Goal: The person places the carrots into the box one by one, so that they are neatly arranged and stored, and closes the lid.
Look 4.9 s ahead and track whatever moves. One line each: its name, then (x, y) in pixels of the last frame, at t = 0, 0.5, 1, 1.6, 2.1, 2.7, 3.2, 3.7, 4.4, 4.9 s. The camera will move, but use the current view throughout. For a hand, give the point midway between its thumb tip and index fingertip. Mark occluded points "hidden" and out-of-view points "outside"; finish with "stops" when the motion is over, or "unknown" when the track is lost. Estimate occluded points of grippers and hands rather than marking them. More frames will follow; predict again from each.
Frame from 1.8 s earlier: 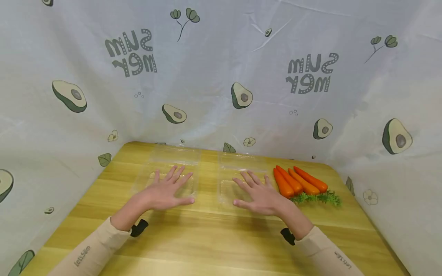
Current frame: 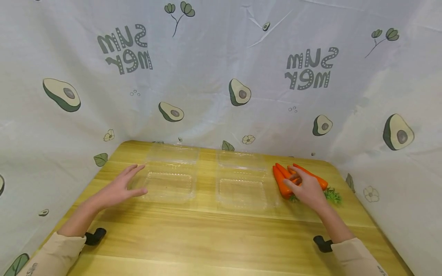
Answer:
orange carrot with green leaves: (282, 182) (282, 182) (282, 182) (282, 182) (282, 182) (286, 179) (288, 179) (284, 180) (285, 179) (286, 174)
right hand: (295, 175) (299, 179) (297, 184) (296, 188) (296, 189) (294, 195) (296, 197) (296, 197) (295, 196) (295, 188)

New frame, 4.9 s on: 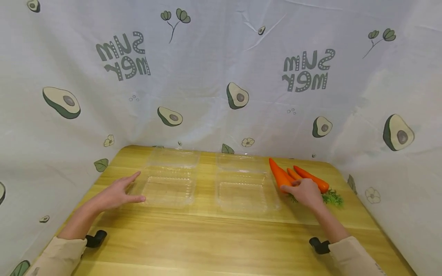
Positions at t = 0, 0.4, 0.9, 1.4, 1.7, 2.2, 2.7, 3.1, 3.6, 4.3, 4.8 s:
orange carrot with green leaves: (280, 177) (277, 172) (261, 166) (244, 162) (235, 161) (222, 158) (209, 158) (199, 158) (186, 162) (171, 168) (166, 174)
right hand: (295, 190) (290, 185) (278, 175) (261, 172) (254, 170) (242, 167) (229, 164) (219, 163) (206, 166) (192, 172) (187, 178)

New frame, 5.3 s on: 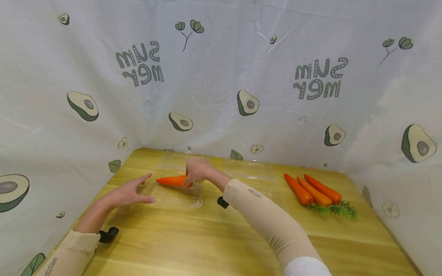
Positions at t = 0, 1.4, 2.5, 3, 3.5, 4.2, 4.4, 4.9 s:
right hand: (195, 185) (194, 179) (226, 170) (243, 169) (261, 169) (279, 175) (284, 177) (295, 180)

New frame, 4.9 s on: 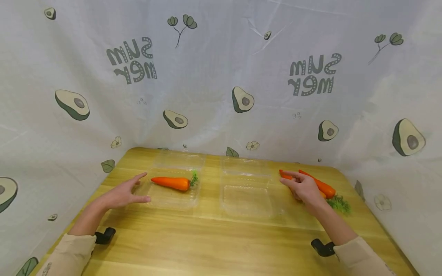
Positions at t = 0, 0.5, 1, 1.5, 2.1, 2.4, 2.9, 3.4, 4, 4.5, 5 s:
orange carrot with green leaves: (288, 179) (288, 179) (288, 179) (288, 179) (288, 179) (293, 185) (291, 187) (291, 187) (290, 187) (287, 184) (284, 181)
right hand: (290, 177) (301, 180) (306, 185) (311, 188) (312, 191) (313, 190) (312, 194) (312, 195) (312, 195) (310, 192) (306, 190)

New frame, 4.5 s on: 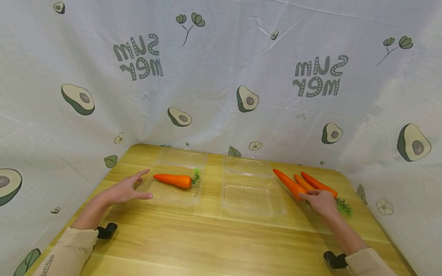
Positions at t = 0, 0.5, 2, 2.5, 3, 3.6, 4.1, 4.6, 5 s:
orange carrot with green leaves: (291, 185) (288, 182) (280, 167) (272, 164) (254, 163) (234, 162) (217, 165) (204, 168) (193, 171)
lighter orange carrot with green leaves: (305, 184) (305, 184) (299, 192) (295, 191) (298, 188) stops
right hand: (312, 194) (309, 191) (299, 176) (292, 172) (273, 170) (254, 169) (236, 170) (223, 172) (213, 176)

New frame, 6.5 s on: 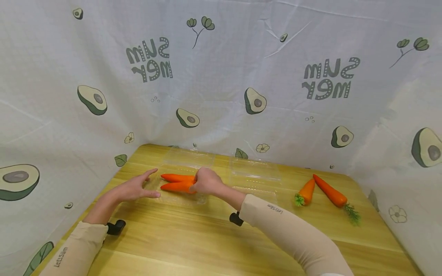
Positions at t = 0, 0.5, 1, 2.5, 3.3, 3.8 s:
left hand: (166, 182) (165, 183) (165, 183) (165, 172) (167, 160) (172, 160)
right hand: (201, 191) (193, 194) (189, 191) (208, 168) (219, 163) (220, 164)

